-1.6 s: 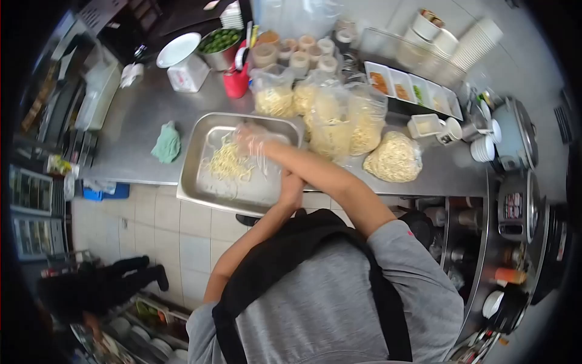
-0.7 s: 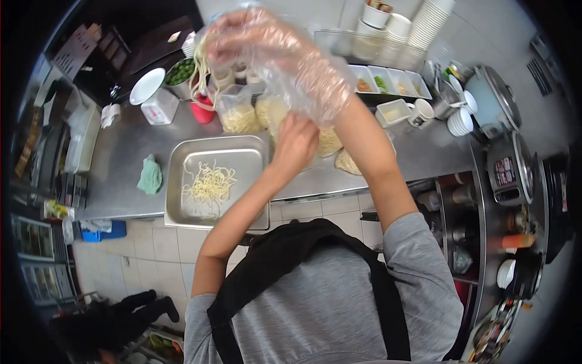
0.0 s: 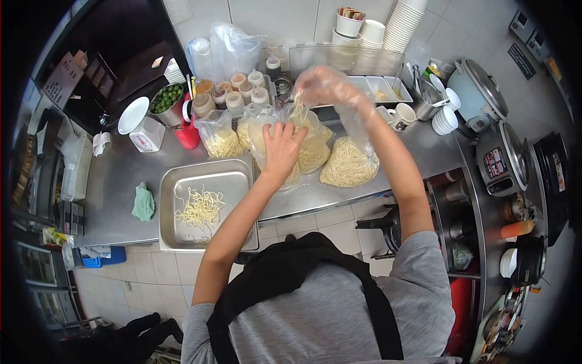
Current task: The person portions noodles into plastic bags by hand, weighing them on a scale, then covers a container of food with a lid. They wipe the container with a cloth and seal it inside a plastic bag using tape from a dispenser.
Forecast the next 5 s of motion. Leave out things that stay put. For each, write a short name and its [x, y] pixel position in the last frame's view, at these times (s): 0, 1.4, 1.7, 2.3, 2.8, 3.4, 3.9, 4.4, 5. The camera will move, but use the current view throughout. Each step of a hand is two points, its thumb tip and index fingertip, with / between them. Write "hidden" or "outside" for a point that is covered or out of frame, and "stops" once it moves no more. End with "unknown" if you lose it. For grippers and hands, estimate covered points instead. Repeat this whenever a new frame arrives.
clear bag of noodles: [306, 127] [301, 95] [255, 104] [165, 164] [115, 208] [90, 168] [112, 140] [117, 138] [110, 134]
white kitchen scale: [143, 127] [143, 127] [143, 127] [143, 127] [137, 129] [132, 146] [135, 152] stops
left hand: [295, 139]/[303, 130] [284, 146]/[284, 142] [285, 155]/[281, 148] [167, 152]/[167, 139] [91, 204]/[103, 193] [70, 161]/[80, 151] [126, 126]/[128, 121] [131, 137]/[124, 108] [95, 127]/[93, 114]
right hand: [301, 97]/[298, 90] [311, 49]/[312, 50] [268, 39]/[272, 41] [143, 120]/[146, 119] [141, 142]/[143, 120] [143, 147]/[145, 132] [172, 166]/[177, 146] [220, 194]/[225, 170] [209, 211]/[207, 202]

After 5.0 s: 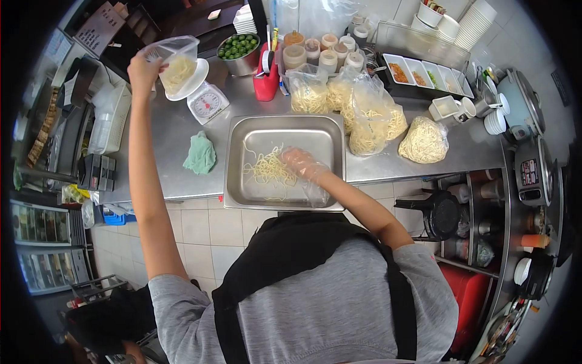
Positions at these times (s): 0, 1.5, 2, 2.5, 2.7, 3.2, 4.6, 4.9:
clear bag of noodles: [177, 70] [271, 146] [252, 131] [178, 68] [171, 69] [190, 73] [274, 94] [275, 92]
handful of noodles: [275, 164] outside [248, 121] hidden hidden hidden hidden hidden
left hand: [161, 59]/[158, 45] [259, 149]/[260, 108] [240, 133]/[235, 92] [146, 49]/[148, 31] [160, 55]/[160, 38] [201, 66]/[201, 51] [258, 80]/[262, 71] [269, 71]/[269, 59]

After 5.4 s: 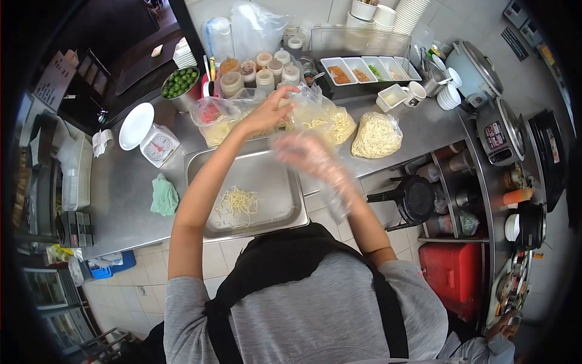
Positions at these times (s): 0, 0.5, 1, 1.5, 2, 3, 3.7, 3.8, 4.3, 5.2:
clear bag of noodles: [314, 129] [324, 145] [344, 106] [327, 109] stops
clear bag of noodles: [342, 126] [345, 118] [361, 99] [354, 105] stops
handful of noodles: hidden hidden hidden hidden hidden [244, 202] [295, 54] [301, 49] hidden hidden
left hand: [293, 105]/[301, 96] [323, 135]/[320, 111] [357, 98]/[333, 78] [309, 93]/[309, 66] [303, 108]/[309, 105] [297, 103]/[291, 100] [286, 118]/[287, 88] [290, 115]/[290, 85] [287, 121]/[294, 95] [257, 119]/[262, 117]
right hand: [282, 156]/[278, 143] [348, 92]/[346, 93] [379, 75]/[378, 78] [377, 60]/[374, 55] [321, 92]/[319, 88] [231, 200]/[230, 194] [308, 34]/[299, 29] [317, 15]/[308, 11] [316, 69]/[316, 66] [335, 103]/[337, 95]

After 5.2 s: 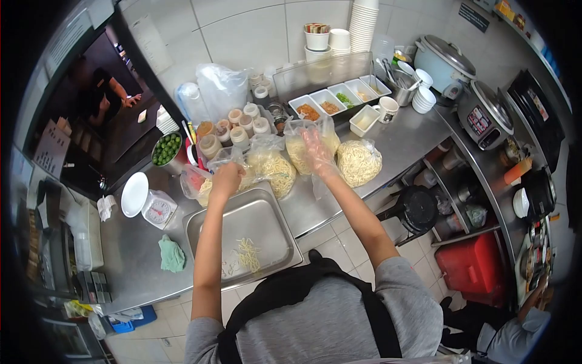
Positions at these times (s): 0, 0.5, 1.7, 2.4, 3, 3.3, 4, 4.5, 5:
handful of noodles: hidden hidden hidden [240, 265] [240, 265] [240, 265] [238, 264] [210, 235] [189, 165]
left hand: [237, 177]/[241, 174] [296, 157]/[292, 159] [210, 174]/[214, 168] [260, 139]/[260, 139] [248, 152]/[244, 134] [246, 147]/[243, 126] [206, 175]/[205, 158] [215, 169]/[219, 151] [217, 177]/[224, 172]
right hand: [305, 145]/[305, 136] [321, 132]/[322, 132] [250, 248]/[241, 242] [254, 228]/[251, 224] [248, 120]/[250, 116] [254, 141]/[252, 136] [246, 262]/[231, 257] [227, 223]/[220, 217] [208, 148]/[206, 143]

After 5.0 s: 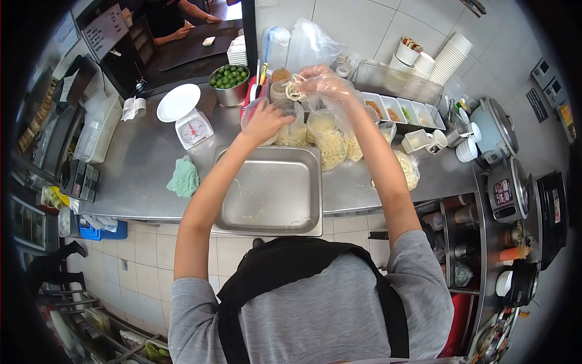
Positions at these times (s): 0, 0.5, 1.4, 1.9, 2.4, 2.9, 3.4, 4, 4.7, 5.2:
left hand: [281, 121]/[290, 120] [274, 122]/[285, 116] [214, 191]/[208, 181] [214, 191]/[208, 182] [214, 192]/[209, 183] [216, 192]/[209, 183] [215, 193]/[209, 183] [216, 196]/[204, 181] [301, 258]/[307, 231] [275, 192]/[277, 183]
right hand: [298, 88]/[296, 84] [289, 120]/[288, 116] [262, 226]/[256, 226] [246, 218]/[237, 217] [245, 219]/[239, 210] [239, 233]/[238, 228] [261, 221]/[258, 219] [252, 113]/[256, 110] [313, 144]/[326, 150] [272, 207]/[276, 194]

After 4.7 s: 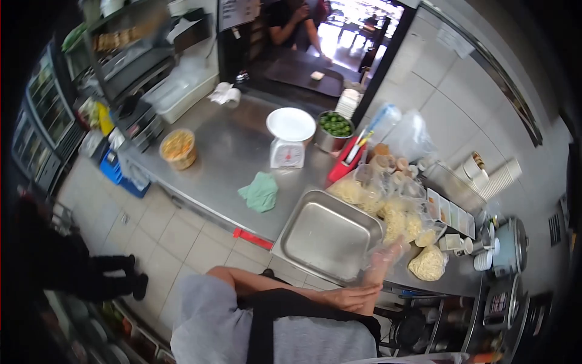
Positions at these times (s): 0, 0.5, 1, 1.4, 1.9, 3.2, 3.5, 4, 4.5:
green cloth: [259, 192] [259, 192] [259, 192] [256, 193] [218, 149] [198, 166] [213, 170] [206, 163] [201, 171]
round plastic container of food: [178, 148] [178, 148] [178, 148] [178, 148] [188, 143] [194, 144] [194, 142] stops
left hand: [359, 306]/[376, 288] [358, 248]/[352, 240] [280, 235]/[294, 243] [156, 149]/[158, 148] [182, 129]/[185, 128] [177, 146]/[177, 149] [176, 141]/[176, 144] [178, 139]/[183, 137] [178, 142]/[182, 141]
right hand: [403, 225]/[402, 230] [347, 259]/[348, 248] [333, 234]/[331, 226] [261, 190]/[268, 189] [214, 135]/[213, 132] [198, 156]/[196, 151] [215, 156]/[211, 151] [204, 157]/[206, 151] [201, 160]/[205, 157]

